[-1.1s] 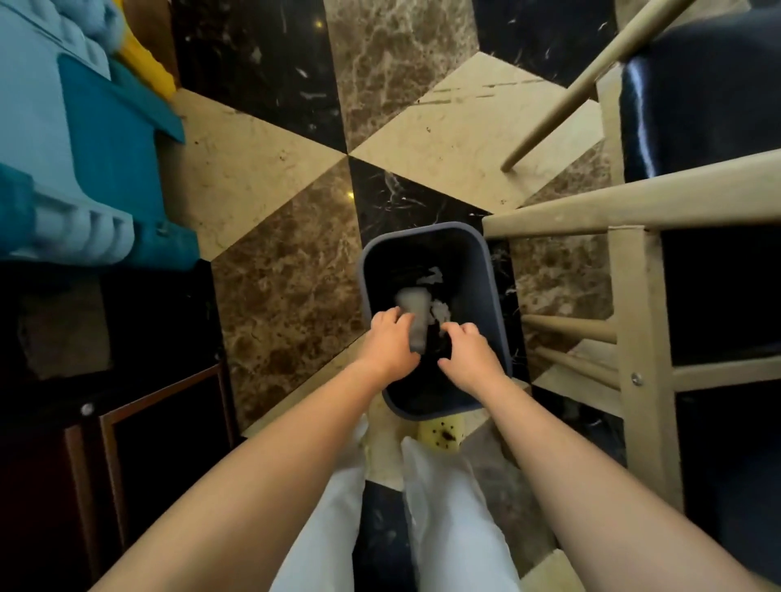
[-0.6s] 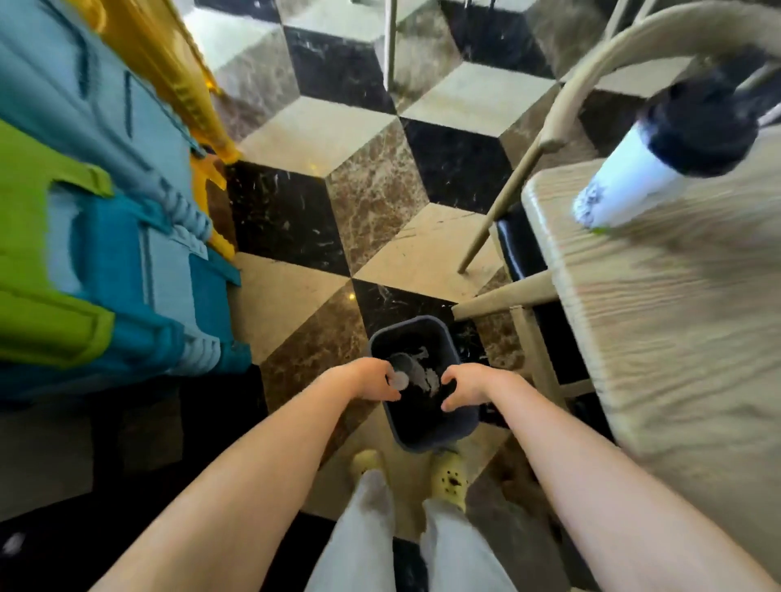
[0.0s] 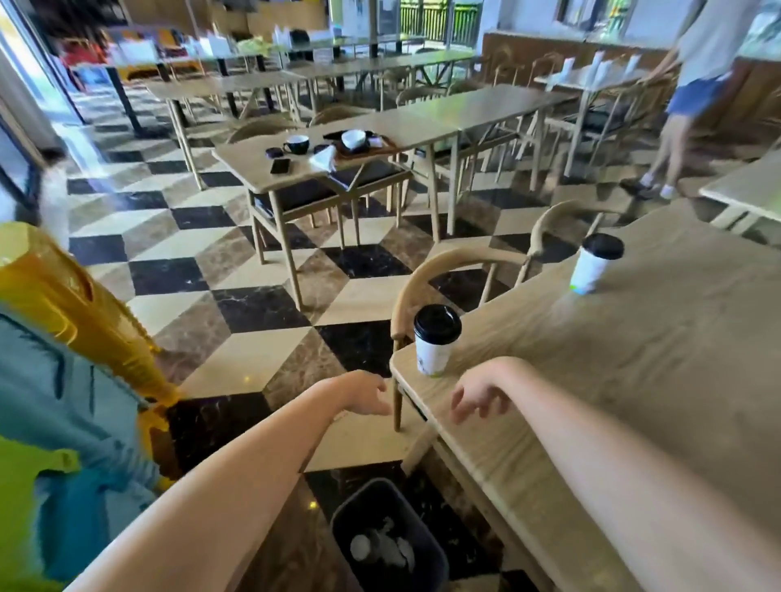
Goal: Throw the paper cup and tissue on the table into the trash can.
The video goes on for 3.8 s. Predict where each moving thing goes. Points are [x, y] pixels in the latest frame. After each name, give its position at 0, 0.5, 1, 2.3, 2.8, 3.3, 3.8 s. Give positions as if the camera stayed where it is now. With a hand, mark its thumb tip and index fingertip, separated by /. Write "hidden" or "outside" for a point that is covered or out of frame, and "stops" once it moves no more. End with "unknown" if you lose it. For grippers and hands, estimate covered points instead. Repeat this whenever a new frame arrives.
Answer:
white paper cup with black lid: [436, 339] [437, 341] [523, 282] [525, 278] [424, 308] [341, 410] [367, 533]
white paper cup with black lid: [594, 262] [594, 262] [604, 252] [569, 276] [479, 307] [380, 391] [387, 518]
left hand: [393, 406]/[384, 385] [468, 338]/[450, 291] [553, 269]/[533, 252] [552, 277]/[542, 246] [448, 307]/[438, 259] [352, 411]/[331, 364] [381, 539]/[349, 507]
right hand: [448, 418]/[452, 406] [558, 339]/[564, 342] [601, 255]/[613, 260] [567, 253]/[580, 233] [465, 289]/[479, 251] [372, 396]/[368, 350] [384, 533]/[382, 486]

